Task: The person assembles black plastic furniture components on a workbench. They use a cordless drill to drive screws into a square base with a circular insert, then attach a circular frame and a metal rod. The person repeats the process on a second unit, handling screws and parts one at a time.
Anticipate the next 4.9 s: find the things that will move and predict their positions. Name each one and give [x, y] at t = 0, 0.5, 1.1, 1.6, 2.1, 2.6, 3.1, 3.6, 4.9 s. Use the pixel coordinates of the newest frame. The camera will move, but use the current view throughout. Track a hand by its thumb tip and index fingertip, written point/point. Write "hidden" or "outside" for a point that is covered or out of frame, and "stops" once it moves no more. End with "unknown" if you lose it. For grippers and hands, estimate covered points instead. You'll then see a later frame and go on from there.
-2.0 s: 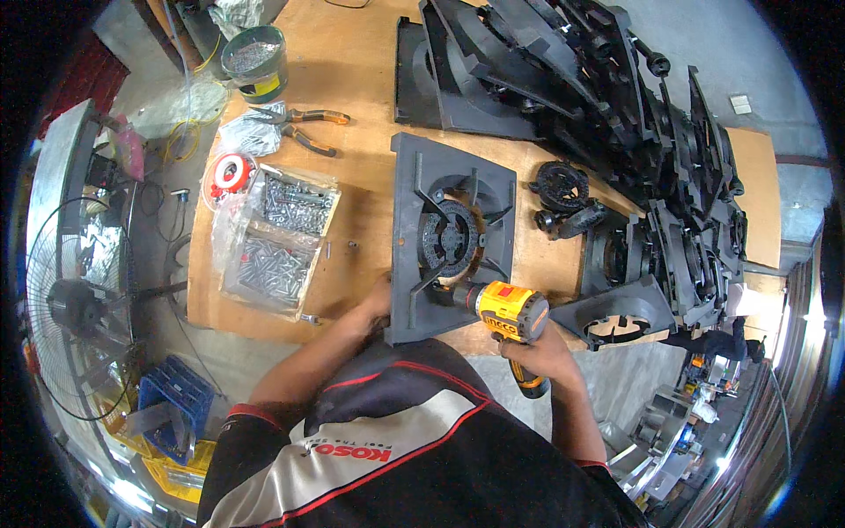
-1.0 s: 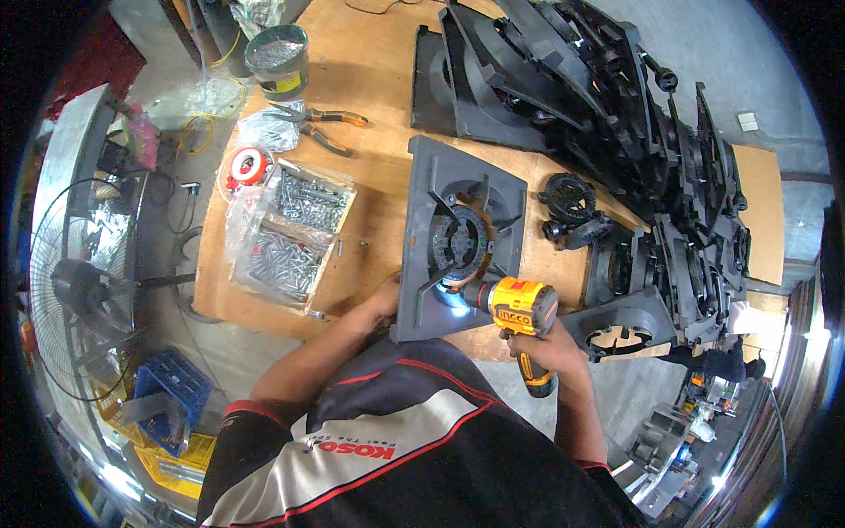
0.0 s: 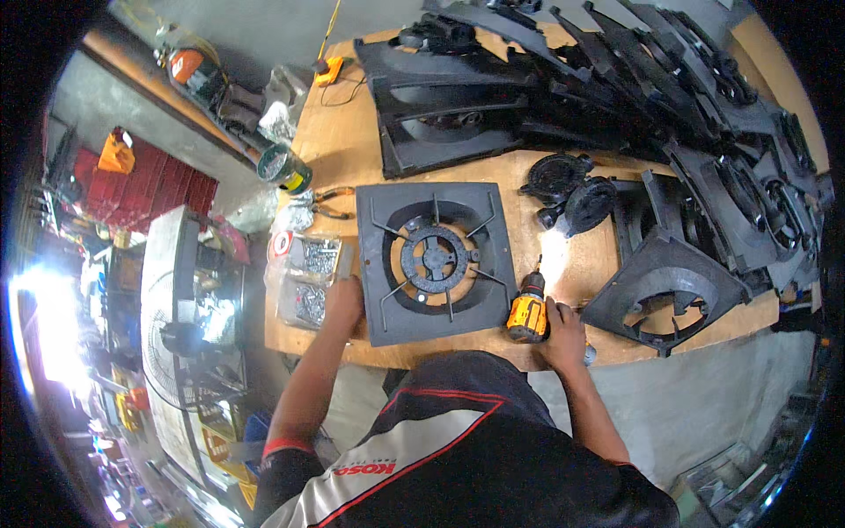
yellow cordless drill: [533, 318] [531, 319] [531, 319] [531, 319] [531, 319] [531, 319] [531, 319] [538, 312] [468, 211]
left hand: [354, 288]/[352, 289] [437, 322]/[436, 310] [365, 259]/[360, 254] [377, 269]/[381, 250] [375, 261]/[379, 249] [374, 259]/[384, 250] [367, 274]/[365, 270] [375, 281]/[373, 279] unknown
right hand: [543, 345]/[551, 299] [436, 321]/[427, 319] [482, 263]/[477, 255] [485, 259]/[478, 255] [481, 255]/[470, 250] [477, 260]/[475, 254] [505, 269]/[506, 255] [556, 337]/[556, 289] [487, 245]/[481, 229]

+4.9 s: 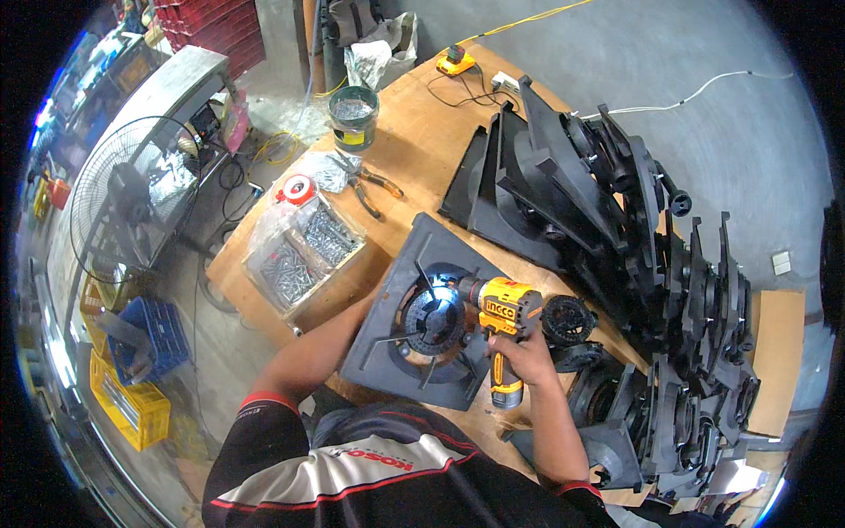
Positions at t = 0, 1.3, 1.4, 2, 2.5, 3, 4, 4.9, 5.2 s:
yellow cordless drill: [506, 313] [506, 300] stops
right hand: [491, 341]/[493, 323] [492, 328]/[496, 305] [492, 328]/[496, 305] [493, 325]/[497, 304] [495, 323]/[499, 300] [495, 323]/[498, 301] [496, 324]/[500, 305] [497, 328]/[501, 299] [500, 330]/[504, 300]

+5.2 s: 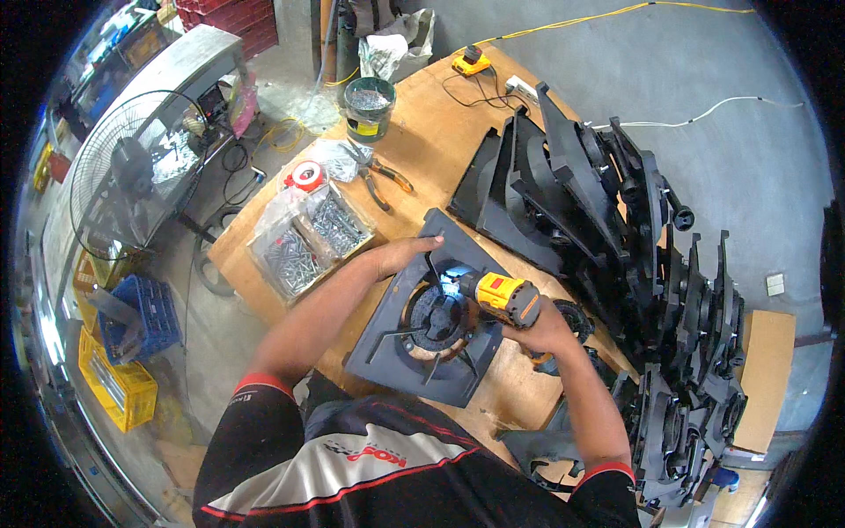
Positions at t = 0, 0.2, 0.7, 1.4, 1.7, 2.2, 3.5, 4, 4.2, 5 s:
black square stove frame with round burner: [434, 314] [433, 314] [433, 315] [437, 309] [440, 308] [439, 308] [436, 306] [443, 319] [440, 318] [421, 297]
yellow cordless drill: [507, 301] [512, 296] [513, 300] [473, 395] [468, 394] [463, 390] [500, 424] [487, 425] [496, 440] [496, 440]
left hand: [442, 239]/[443, 252] [443, 241]/[440, 253] [443, 242]/[442, 257] [374, 331]/[386, 334] [382, 331]/[388, 334] [387, 334]/[388, 337] [354, 282]/[352, 276] [354, 317]/[351, 315] [359, 333]/[352, 329] [324, 305]/[319, 302]
right hand: [501, 334]/[506, 304] [506, 329]/[507, 298] [511, 330]/[512, 300] [465, 420]/[470, 400] [458, 412]/[465, 392] [459, 408]/[466, 387] [475, 430]/[506, 401] [468, 422]/[492, 399] [482, 381]/[500, 361] [472, 324]/[479, 308]

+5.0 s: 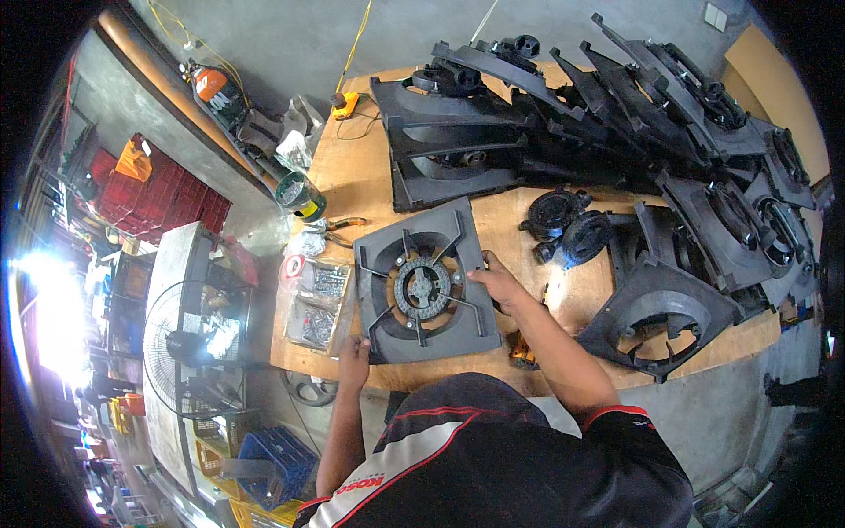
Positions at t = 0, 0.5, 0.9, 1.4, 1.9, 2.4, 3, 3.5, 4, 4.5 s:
black square stove frame with round burner: [422, 285] [431, 288] [442, 291] [455, 299] [470, 301] [460, 310] [454, 308] [448, 311] [452, 310] [456, 310]
yellow cordless drill: [524, 348] [524, 348] [524, 348] [524, 348] [523, 349] [534, 334] [472, 272] [419, 286] [407, 292] [405, 284]
left hand: [366, 342]/[364, 343] [358, 332]/[354, 327] [380, 349]/[387, 349] [368, 274]/[381, 273] [429, 334]/[437, 337] [437, 343]/[446, 342] [436, 337]/[448, 328] [430, 338]/[447, 328] [436, 343]/[450, 334] [435, 347]/[445, 339]
right hand: [468, 274]/[472, 259] [482, 290]/[484, 277] [479, 326]/[486, 307] [416, 348]/[414, 347] [558, 377]/[568, 346] [571, 365]/[577, 334] [543, 311]/[541, 286] [464, 313]/[479, 297] [476, 308]/[461, 291] [466, 302]/[457, 288]

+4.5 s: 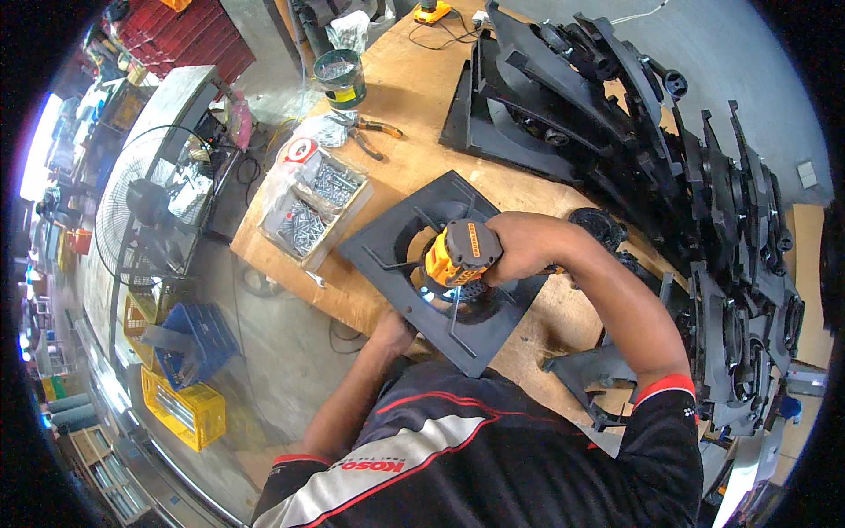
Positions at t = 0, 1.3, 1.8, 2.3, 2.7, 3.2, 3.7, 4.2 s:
yellow cordless drill: [463, 253] [469, 260] [465, 257] [462, 255] [461, 259] [469, 261] [466, 263] [603, 304]
left hand: [413, 298]/[426, 293] [412, 292]/[434, 290] [417, 297]/[437, 292] [414, 294]/[437, 293] [407, 298]/[425, 292] [385, 281]/[410, 277] [405, 281]/[418, 290] [366, 262]/[405, 250]
right hand: [492, 286]/[484, 264] [502, 294]/[488, 268] [498, 294]/[487, 265] [498, 293]/[486, 263] [496, 293]/[485, 268] [498, 298]/[480, 271] [494, 300]/[482, 276] [586, 338]/[597, 312]

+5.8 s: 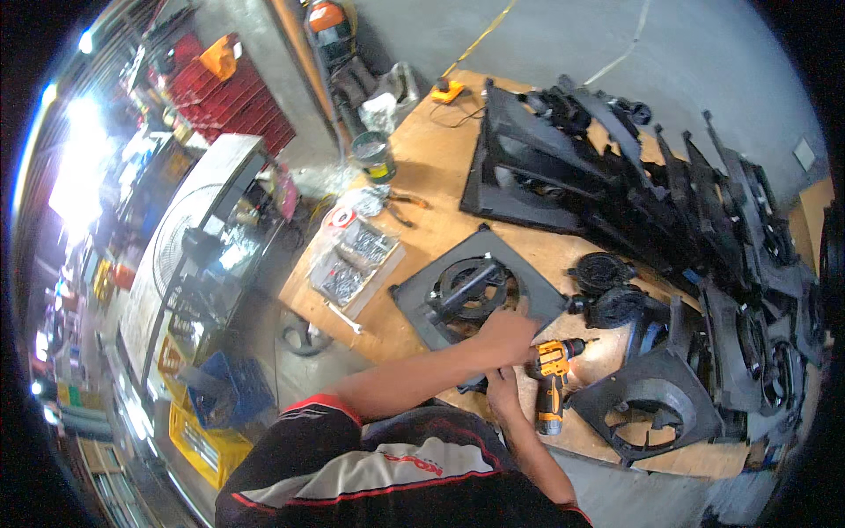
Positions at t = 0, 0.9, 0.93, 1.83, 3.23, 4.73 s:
small silver wrench: [343, 318] [331, 341] [332, 343] [491, 334] [496, 333] [477, 339]
left hand: [530, 349]/[522, 326] [336, 362]/[329, 347] [334, 365]/[330, 349] [459, 308]/[470, 282] stops
right hand: [487, 363]/[491, 351] [435, 363]/[444, 364] [425, 360]/[433, 361] [502, 346]/[507, 350] [507, 350]/[508, 358] [496, 352]/[482, 361]

